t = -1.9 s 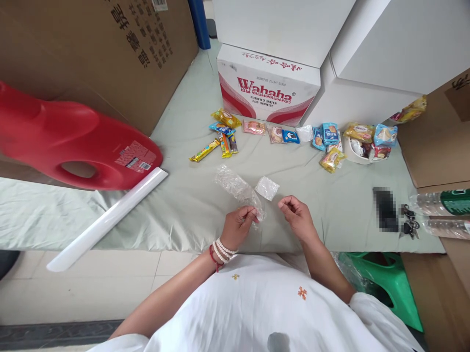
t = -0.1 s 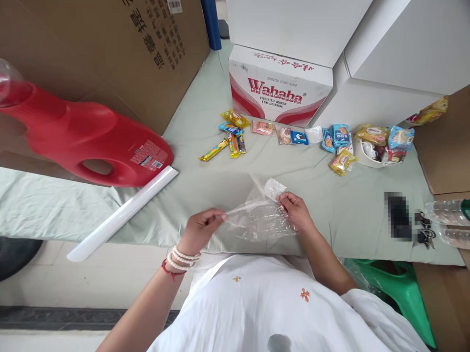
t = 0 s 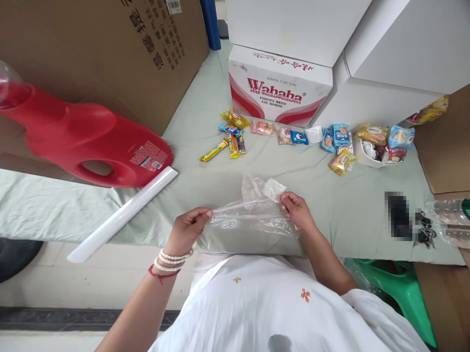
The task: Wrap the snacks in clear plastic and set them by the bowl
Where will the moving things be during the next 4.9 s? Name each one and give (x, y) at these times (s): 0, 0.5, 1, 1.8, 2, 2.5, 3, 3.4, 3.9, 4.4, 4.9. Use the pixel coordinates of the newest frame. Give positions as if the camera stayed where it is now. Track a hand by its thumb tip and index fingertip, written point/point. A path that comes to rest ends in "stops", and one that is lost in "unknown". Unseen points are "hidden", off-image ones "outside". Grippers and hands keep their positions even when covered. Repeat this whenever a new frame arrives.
clear plastic sheet: (250, 208) (257, 215) (244, 212) (245, 215) (249, 215) (256, 207) (254, 211) stops
clear plastic sheet: (274, 190) (274, 190) (274, 190) (274, 190) (274, 190) (272, 191) (282, 133) (303, 156) stops
bunch of yellow snack bars: (228, 147) (228, 147) (228, 147) (228, 147) (228, 147) (228, 147) (228, 147) (228, 147) (211, 153) (278, 180) (304, 184)
left hand: (215, 214)/(215, 218) (246, 204)/(241, 210) (203, 199)/(204, 206) (205, 183)/(200, 179) (225, 209)/(231, 207) (230, 215)/(226, 220) (239, 226)/(241, 207) (239, 226)/(241, 208) (238, 226)/(241, 208) (242, 221)/(249, 201) (245, 215)/(254, 191)
right hand: (280, 195)/(279, 200) (276, 199)/(276, 204) (281, 200)/(280, 206) (284, 202)/(282, 207) (283, 201)/(282, 207) (279, 189)/(279, 186) (278, 137)/(281, 140) (239, 153)/(243, 141) (218, 153)/(208, 147) (272, 185)/(276, 182) (299, 193)/(300, 185)

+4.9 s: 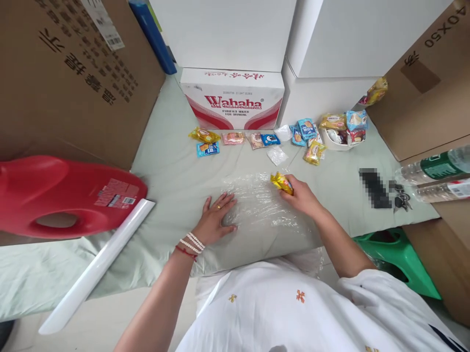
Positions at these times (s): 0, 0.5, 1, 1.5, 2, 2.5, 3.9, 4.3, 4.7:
clear plastic sheet: (258, 205) (258, 205) (258, 202) (258, 195) (256, 196) (253, 199) (266, 201) (264, 202) (253, 196)
bunch of yellow snack bars: (282, 183) (257, 207) (261, 198) (261, 198) (262, 197) (260, 201) (262, 201) (261, 202) (253, 196)
left hand: (235, 227)/(238, 201) (216, 237)/(233, 212) (227, 218)/(228, 221) (216, 202)/(209, 199) (262, 211)/(265, 205) (258, 210)/(262, 201) (263, 218)/(264, 198) (263, 216)/(265, 198) (253, 212)/(257, 204)
right hand: (280, 192)/(279, 184) (262, 217)/(255, 196) (287, 208)/(281, 208) (280, 173)/(279, 167) (262, 179)/(258, 174) (263, 194)/(258, 197) (284, 202)/(281, 193) (278, 193)/(278, 196) (258, 193)/(256, 193)

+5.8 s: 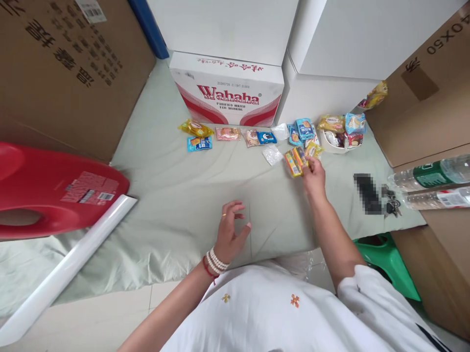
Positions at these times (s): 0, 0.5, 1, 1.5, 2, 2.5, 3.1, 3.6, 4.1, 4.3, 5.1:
clear plastic sheet: (295, 162) (297, 152) stops
clear plastic sheet: (272, 155) (272, 155) (256, 193) (262, 201) (257, 206) (244, 204) (253, 207) (248, 204) (255, 196) (255, 200) (257, 209)
bunch of yellow snack bars: (295, 162) (297, 152) stops
left hand: (248, 222)/(247, 209) (202, 238)/(197, 231) (234, 220)/(234, 214) (253, 213)/(250, 209) (257, 212)/(255, 217) (243, 213)/(243, 217) (237, 210)/(236, 217) (240, 217)/(236, 218) (238, 215)/(240, 220) (242, 217)/(243, 219) (239, 212)/(238, 218)
right hand: (301, 163)/(301, 157) (292, 150)/(292, 149) (256, 200)/(254, 198) (261, 209)/(266, 212) (266, 208)/(271, 212) (266, 200)/(265, 207) (271, 198)/(273, 198) (258, 202)/(261, 202) (273, 208)/(276, 203) (249, 220)/(250, 217) (276, 222)/(276, 223)

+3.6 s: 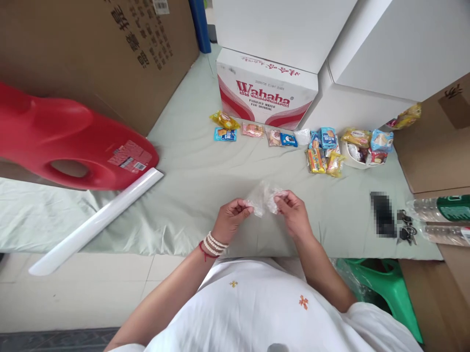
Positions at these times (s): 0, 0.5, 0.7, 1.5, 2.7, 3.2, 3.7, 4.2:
clear plastic sheet: (264, 198) (272, 191) (272, 195) (271, 205) (267, 216) (263, 216) (257, 206) (266, 195)
left hand: (255, 209)/(249, 209) (254, 206)/(253, 211) (257, 208)/(256, 212) (253, 204)/(250, 210) (260, 213)/(255, 201) (234, 192)/(231, 197) (229, 189)/(229, 195) (241, 195)/(246, 185)
right hand: (274, 198)/(276, 198) (288, 207)/(290, 202) (263, 213)/(264, 210) (286, 221)/(286, 223) (282, 218)/(281, 222) (305, 214)/(301, 213) (287, 183)/(286, 184) (302, 176)/(301, 178)

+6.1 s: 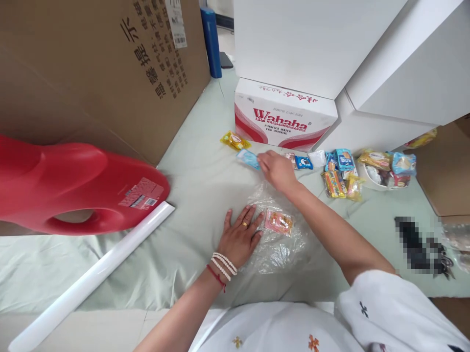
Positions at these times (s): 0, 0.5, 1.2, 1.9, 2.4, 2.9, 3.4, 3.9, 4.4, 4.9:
clear plastic sheet: (279, 230) (279, 230) (279, 230) (275, 206) (275, 212) (278, 218) (284, 216) (284, 218) (277, 217) (352, 183)
pink snack packet: (278, 222) hidden hidden hidden hidden hidden hidden hidden hidden (353, 183)
light blue snack packet: (250, 159) (280, 223) (286, 220) (286, 220) (286, 217) (282, 222) (287, 217) (284, 220) (282, 220) (353, 186)
left hand: (261, 230)/(265, 213) (261, 231)/(266, 214) (257, 276)/(266, 249) (240, 198)/(243, 190) (270, 225)/(279, 218) (252, 212)/(248, 206) (287, 230)/(290, 222) (282, 235)/(288, 223) (258, 243)/(265, 246) (236, 251)/(244, 250)
right hand: (262, 160)/(260, 163) (277, 238)/(275, 220) (298, 265)/(291, 236) (302, 197)/(297, 192) (286, 206)/(280, 206) (294, 230)/(276, 224) (299, 229)/(288, 229) (298, 213)/(297, 212) (263, 229)/(271, 214) (361, 179)/(351, 170)

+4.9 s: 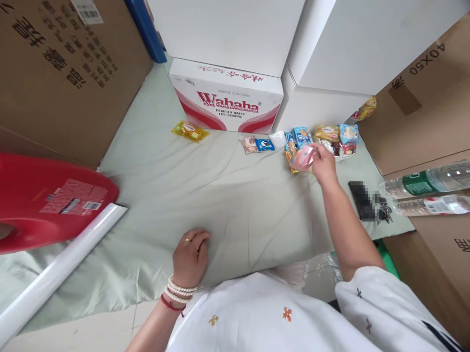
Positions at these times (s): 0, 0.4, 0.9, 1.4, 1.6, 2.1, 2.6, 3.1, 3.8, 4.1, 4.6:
clear plastic sheet: (304, 157) (302, 147) (304, 154) stops
clear plastic sheet: (278, 140) (278, 140) (277, 157) (251, 211) (253, 214) (259, 218) (244, 207) (251, 202) (239, 219) (239, 225) (238, 210)
pink snack packet: (304, 157) (302, 147) (304, 154) stops
left hand: (202, 239)/(211, 236) (204, 237)/(212, 235) (219, 234)/(222, 231) (257, 217)/(247, 212) (242, 213)/(242, 220) (237, 229)/(240, 229) (207, 219)/(208, 221) (223, 223)/(222, 220) (193, 218)/(197, 221) (231, 222)/(232, 225) (217, 207)/(214, 215)
right hand: (312, 153)/(304, 146) (293, 140)/(290, 140) (274, 158)/(277, 160) (257, 220)/(257, 220) (260, 218)/(260, 219) (279, 204)/(278, 207) (276, 211)/(272, 209) (239, 225)/(237, 219) (245, 208)/(249, 211) (248, 213)/(252, 215) (273, 192)/(268, 196)

